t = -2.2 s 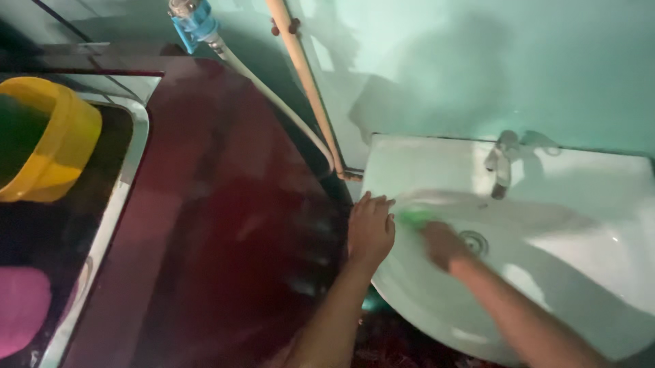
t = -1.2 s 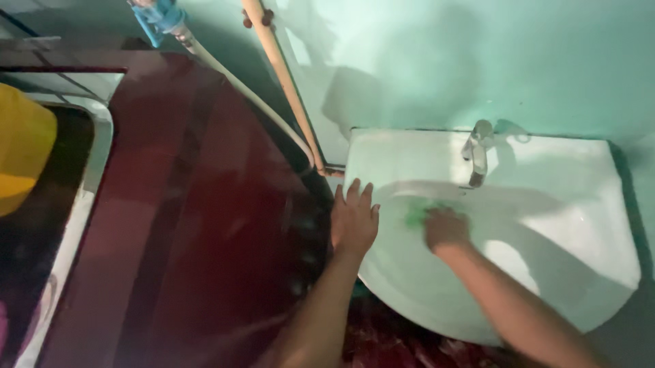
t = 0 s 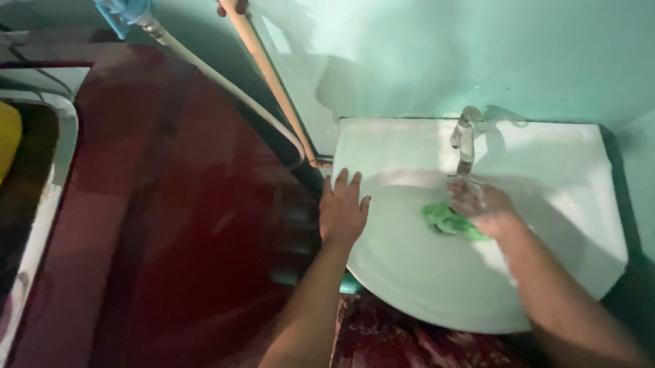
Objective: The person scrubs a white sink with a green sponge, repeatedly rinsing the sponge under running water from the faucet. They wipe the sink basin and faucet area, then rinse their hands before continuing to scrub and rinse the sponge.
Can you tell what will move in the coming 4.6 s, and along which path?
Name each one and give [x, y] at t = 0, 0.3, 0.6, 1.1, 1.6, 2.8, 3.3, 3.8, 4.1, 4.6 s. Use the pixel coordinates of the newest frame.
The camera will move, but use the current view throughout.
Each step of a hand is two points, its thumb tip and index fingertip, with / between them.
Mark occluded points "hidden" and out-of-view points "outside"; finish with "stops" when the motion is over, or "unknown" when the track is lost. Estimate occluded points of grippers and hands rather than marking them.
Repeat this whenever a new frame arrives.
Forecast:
green scrubbing sponge: [450, 220] [450, 220] [450, 220] [450, 220] [381, 207] [481, 209] [499, 206] [498, 201] [384, 210] [504, 203]
right hand: [468, 182]/[461, 182] [463, 181]/[456, 179] [480, 211]/[476, 199] [474, 187]/[464, 178] [392, 250]/[380, 229] [461, 243]/[455, 227] [491, 242]/[490, 242] [469, 231]/[476, 222] [379, 237]/[381, 233] [478, 222]/[472, 205]

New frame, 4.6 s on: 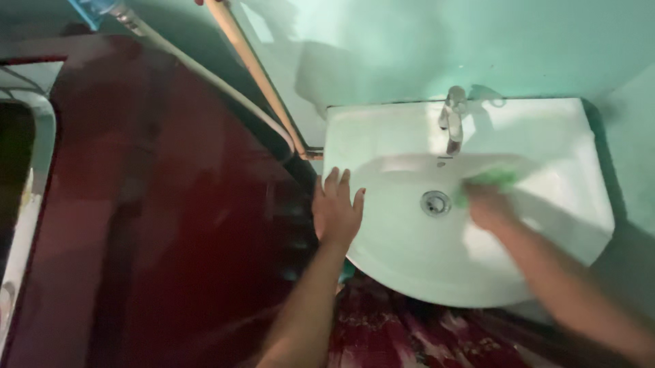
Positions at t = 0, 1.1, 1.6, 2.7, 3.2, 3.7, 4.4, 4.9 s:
green scrubbing sponge: [493, 182] [476, 242] [513, 113] [482, 123] [512, 81] [467, 129] [513, 112] [584, 184]
left hand: [363, 190]/[345, 170] [359, 194]/[347, 168] [352, 197]/[345, 167] [552, 250]/[574, 207] [499, 250]/[526, 236] [367, 196]/[368, 170] [360, 190]/[349, 158] [358, 189]/[347, 159]
right hand: [469, 203]/[463, 186] [476, 264]/[474, 247] [500, 151]/[506, 127] [476, 159]/[483, 137] [499, 116]/[511, 90] [471, 164]/[472, 144] [522, 146]/[518, 123] [566, 227]/[579, 193]

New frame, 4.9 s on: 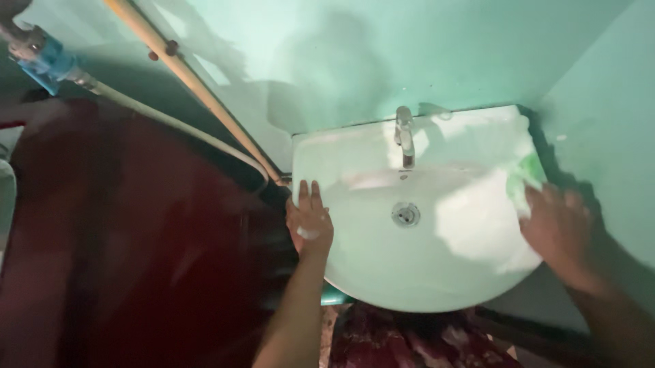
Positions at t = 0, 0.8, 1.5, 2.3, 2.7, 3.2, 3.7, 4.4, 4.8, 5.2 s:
green scrubbing sponge: [526, 178] [428, 208] [403, 204] [329, 130] [367, 116] [358, 128] [416, 227] [427, 221] stops
chrome faucet handle: [403, 120] [403, 120] [403, 120] [403, 120] [403, 120] [403, 120] [403, 120] [397, 107] [417, 119] [417, 119]
left hand: [325, 208]/[311, 182] [321, 224]/[312, 197] [316, 222]/[312, 197] [321, 217]/[287, 193] [321, 217]/[289, 193] [320, 220]/[301, 192] [322, 220]/[304, 189] [396, 183]/[397, 172] [422, 181]/[431, 189] [419, 175]/[427, 185]
right hand: [523, 220]/[528, 187] [516, 148]/[534, 144] [432, 228]/[407, 219] [337, 160]/[331, 153] [360, 152]/[360, 144] [368, 162]/[360, 143] [431, 233]/[418, 218] [409, 118]/[396, 102] [457, 202]/[446, 182] [463, 220]/[446, 209]

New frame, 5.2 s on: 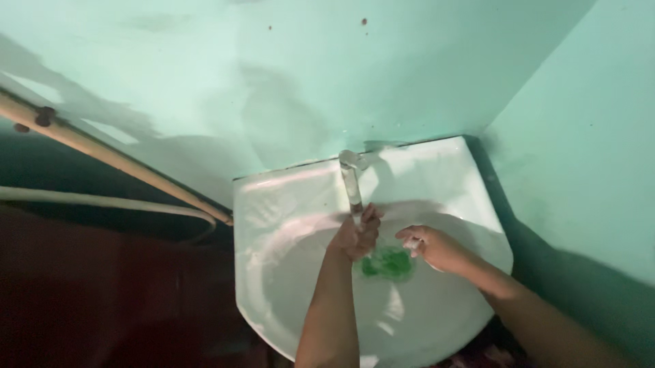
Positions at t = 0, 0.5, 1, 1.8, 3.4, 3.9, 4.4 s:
left hand: [368, 206]/[376, 216] [328, 230]/[333, 239] [330, 266]/[326, 259] [348, 220]/[356, 219] [400, 234]/[405, 247] [474, 287]/[465, 277] [497, 280]/[487, 288]
right hand: [414, 248]/[398, 237] [354, 228]/[347, 228] [338, 232]/[333, 228] [379, 218]/[375, 225] [394, 206]/[385, 206] [382, 206]/[372, 206] [342, 271]/[343, 269]

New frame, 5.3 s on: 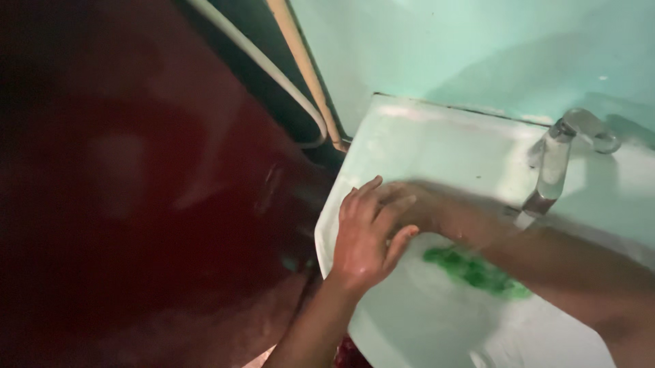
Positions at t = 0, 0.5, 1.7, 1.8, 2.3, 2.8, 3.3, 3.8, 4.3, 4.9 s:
chrome faucet handle: [587, 128] [587, 128] [587, 128] [610, 153] [607, 150] [588, 141] stops
left hand: [416, 230]/[409, 196] [424, 241]/[425, 207] [539, 240]/[541, 260] [540, 245]/[547, 263] [505, 238]/[521, 257] [461, 220]/[486, 240] [445, 230]/[475, 244] [503, 243]/[507, 251] [514, 237]/[511, 248] [543, 283]/[495, 236]
right hand: [374, 229]/[358, 211] [430, 231]/[426, 215] [633, 203]/outside [627, 173]/outside [610, 184]/[637, 151] [487, 219]/[477, 232] [468, 229]/[468, 223] [522, 256]/[523, 248] [531, 240]/[531, 228] [486, 225]/[463, 226]

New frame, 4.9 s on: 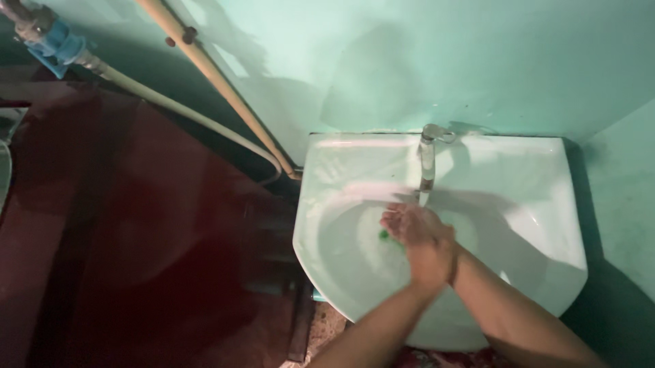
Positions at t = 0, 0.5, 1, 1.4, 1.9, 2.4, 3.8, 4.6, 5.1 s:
left hand: [446, 230]/[412, 210] [446, 218]/[419, 205] [443, 222]/[425, 215] [433, 211]/[426, 211] [427, 216]/[428, 219] [433, 209]/[437, 207] [427, 213]/[423, 227] [427, 215]/[429, 215] [426, 218]/[423, 224]
right hand: [410, 205]/[396, 211] [410, 201]/[401, 204] [399, 209]/[397, 212] [400, 211]/[396, 216] [443, 214]/[440, 211] [456, 228]/[454, 222] [447, 236]/[445, 229] [458, 239]/[456, 233] [415, 225]/[413, 222]

